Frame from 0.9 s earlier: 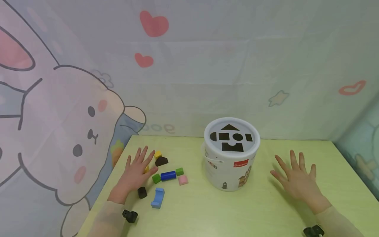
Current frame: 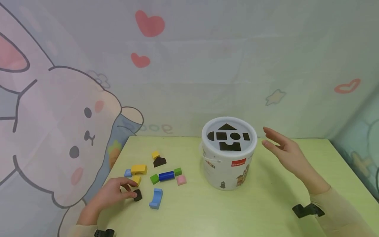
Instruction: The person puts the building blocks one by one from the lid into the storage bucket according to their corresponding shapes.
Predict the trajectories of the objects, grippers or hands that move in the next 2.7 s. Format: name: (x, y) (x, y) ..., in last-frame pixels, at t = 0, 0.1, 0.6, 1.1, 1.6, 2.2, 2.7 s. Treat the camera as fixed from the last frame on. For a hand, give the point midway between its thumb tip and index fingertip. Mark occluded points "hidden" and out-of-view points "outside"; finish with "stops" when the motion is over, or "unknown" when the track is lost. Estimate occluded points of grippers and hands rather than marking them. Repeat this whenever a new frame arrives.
short dark brown block: (138, 195) (138, 195) (141, 193) (139, 193) (138, 195) (139, 194) (140, 186)
right hand: (258, 134) (255, 133) (246, 132) stops

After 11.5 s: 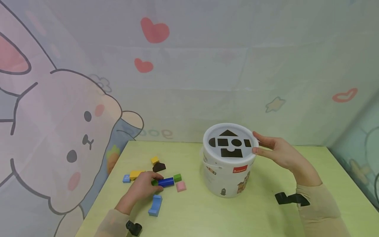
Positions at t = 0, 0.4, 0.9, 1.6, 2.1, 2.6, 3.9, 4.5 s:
dark blue cylinder block: (166, 182) (167, 180) (162, 178) (168, 167) (178, 161) (198, 151) (236, 139) (236, 138)
left hand: (164, 180) (165, 176) (163, 172) (168, 162) (178, 155) (195, 147) (234, 134) (234, 133)

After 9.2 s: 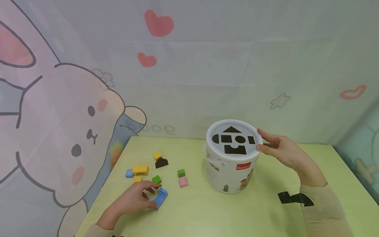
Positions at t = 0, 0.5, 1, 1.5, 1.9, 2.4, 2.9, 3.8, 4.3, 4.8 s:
light blue arch block: (159, 199) (159, 197) (158, 197) (159, 195) (162, 192) (175, 184) (194, 171) (216, 155) (229, 148) (235, 144)
left hand: (161, 191) (160, 193) (156, 195) (156, 194) (158, 186) (168, 177) (185, 169) (204, 153) (217, 146) (225, 143)

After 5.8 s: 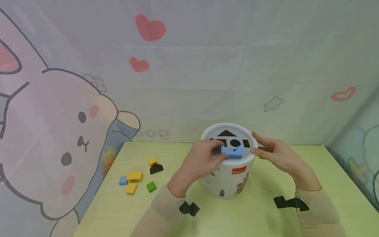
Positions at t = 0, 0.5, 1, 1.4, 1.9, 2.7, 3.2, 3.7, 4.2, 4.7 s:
left hand: (222, 150) (222, 150) (222, 147) (222, 148) (221, 150) (176, 155) (150, 162) (138, 164) (137, 170) (137, 171)

